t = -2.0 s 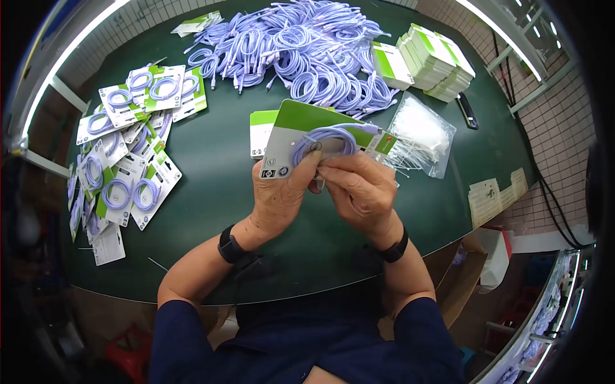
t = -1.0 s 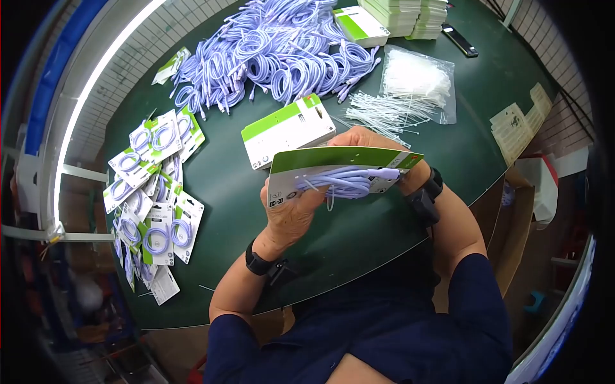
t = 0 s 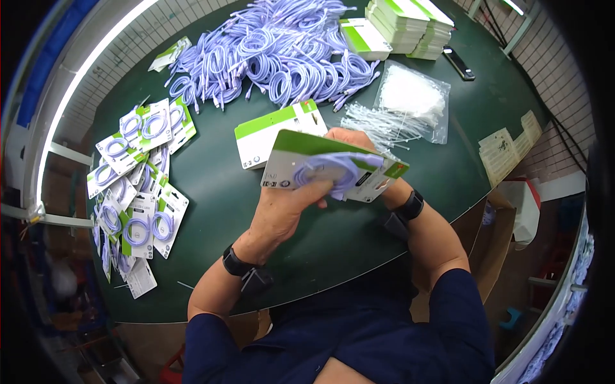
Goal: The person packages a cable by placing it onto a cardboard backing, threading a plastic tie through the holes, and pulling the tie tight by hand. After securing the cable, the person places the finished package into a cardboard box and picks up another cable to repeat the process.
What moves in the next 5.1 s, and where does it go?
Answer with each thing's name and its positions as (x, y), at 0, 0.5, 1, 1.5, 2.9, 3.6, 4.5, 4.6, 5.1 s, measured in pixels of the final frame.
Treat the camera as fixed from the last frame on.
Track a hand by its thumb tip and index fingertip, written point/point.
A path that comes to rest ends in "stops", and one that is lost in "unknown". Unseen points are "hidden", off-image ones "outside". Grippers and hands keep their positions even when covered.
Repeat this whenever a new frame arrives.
green and white backing card with coiled purple cable: (332, 168) (321, 173) (304, 142) (311, 143) (297, 185) (304, 183) (308, 181) stops
left hand: (322, 180)/(316, 155) (320, 186)/(315, 162) (284, 151)/(294, 141) (284, 155)/(288, 140) (287, 189)/(286, 182) (290, 185)/(290, 178) stops
right hand: (321, 167)/(315, 146) (332, 152)/(335, 152) (356, 118)/(349, 102) (341, 132)/(342, 106) (314, 180)/(311, 172) (323, 173)/(317, 168) (338, 150)/(336, 139) (356, 131)/(357, 121) (361, 145)/(366, 140)

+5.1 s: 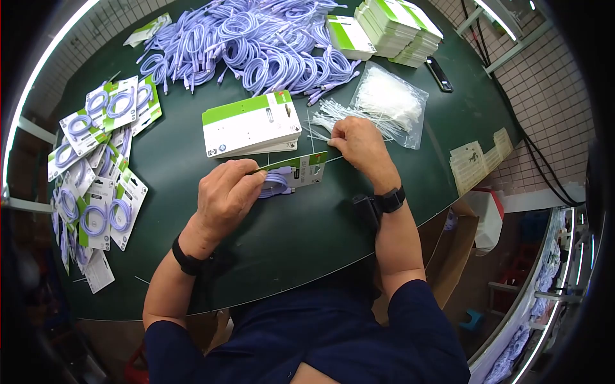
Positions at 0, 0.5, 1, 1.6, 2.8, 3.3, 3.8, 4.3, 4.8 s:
green and white backing card with coiled purple cable: (283, 176) (284, 177) (286, 178) (292, 187) (300, 198) stops
white plastic zip tie: (268, 159) (270, 161) (271, 162) (279, 170) (288, 177) (291, 184) (289, 183) (288, 184) hidden
white plastic zip tie: hidden hidden hidden (328, 124) (320, 140) (311, 142) (300, 165) (294, 171) (291, 201)
right hand: (333, 142)/(338, 138) (330, 143)/(337, 140) (330, 140)/(337, 137) (330, 123)/(334, 125) (322, 131)/(314, 131) (309, 132)/(304, 141) (304, 136)/(303, 136) (294, 150)/(294, 151) (287, 180)/(288, 180)

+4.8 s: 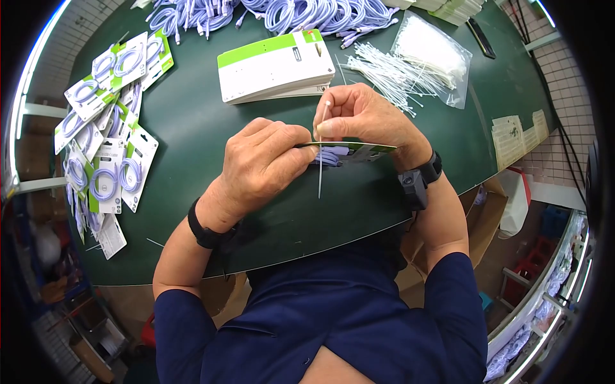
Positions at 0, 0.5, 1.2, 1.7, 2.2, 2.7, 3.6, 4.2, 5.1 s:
green and white backing card with coiled purple cable: (332, 153) (329, 155) (304, 144) (290, 150) (296, 147) (298, 150) (300, 152) (293, 149) (289, 142)
white plastic zip tie: hidden hidden (309, 170) hidden hidden hidden hidden hidden (297, 165)
white plastic zip tie: (321, 152) (330, 170) (295, 103) (287, 104) (287, 99) (279, 104) (275, 99) (278, 101) (283, 146)
left hand: (305, 155)/(306, 150) (305, 158)/(310, 154) (282, 136)/(280, 121) (273, 131)/(275, 116) (275, 131)/(276, 119) (278, 133)/(279, 123) (282, 140)/(285, 127) (277, 135)/(279, 122) (265, 131)/(277, 114)
right hand: (318, 126)/(319, 126) (315, 132)/(312, 136) (321, 109)/(316, 81) (291, 129)/(281, 105) (288, 107)/(289, 101) (282, 104)/(283, 100) (281, 96)/(283, 93) (276, 100)/(267, 88) (294, 146)/(278, 138)

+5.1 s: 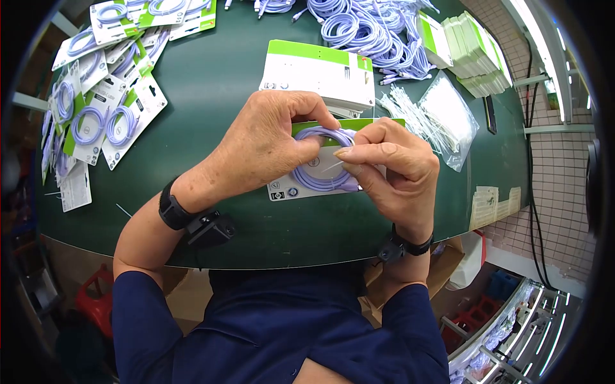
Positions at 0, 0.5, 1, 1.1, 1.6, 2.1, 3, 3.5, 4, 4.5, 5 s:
green and white backing card with coiled purple cable: (332, 158) (330, 152) (330, 152) (331, 152) (330, 155) (351, 164) (349, 185) (345, 192) (346, 109) (353, 102) (364, 90)
white plastic zip tie: (332, 183) (332, 179) (332, 178) (332, 179) (336, 186) (340, 195) hidden hidden hidden hidden hidden
white plastic zip tie: (336, 163) (342, 141) (341, 140) (341, 140) (333, 137) (336, 149) (345, 153) (341, 150) (331, 126) (319, 98) (336, 79)
left hand: (312, 139)/(329, 127) (308, 132)/(326, 122) (309, 131)/(326, 120) (308, 131)/(324, 121) (311, 137)/(324, 128) (317, 141)/(335, 131) (316, 166)/(349, 156) (326, 192)/(343, 177) (308, 123)/(324, 86) (327, 110)/(328, 83) (333, 104)/(327, 77)
right hand: (343, 166)/(339, 154) (343, 155)/(349, 159) (337, 151)/(345, 157) (337, 150)/(344, 156) (335, 160)/(336, 155) (387, 130)/(368, 105) (358, 137)/(362, 134) (357, 139)/(358, 140) (401, 109)/(395, 91) (348, 131)/(338, 112) (360, 113)/(350, 97)

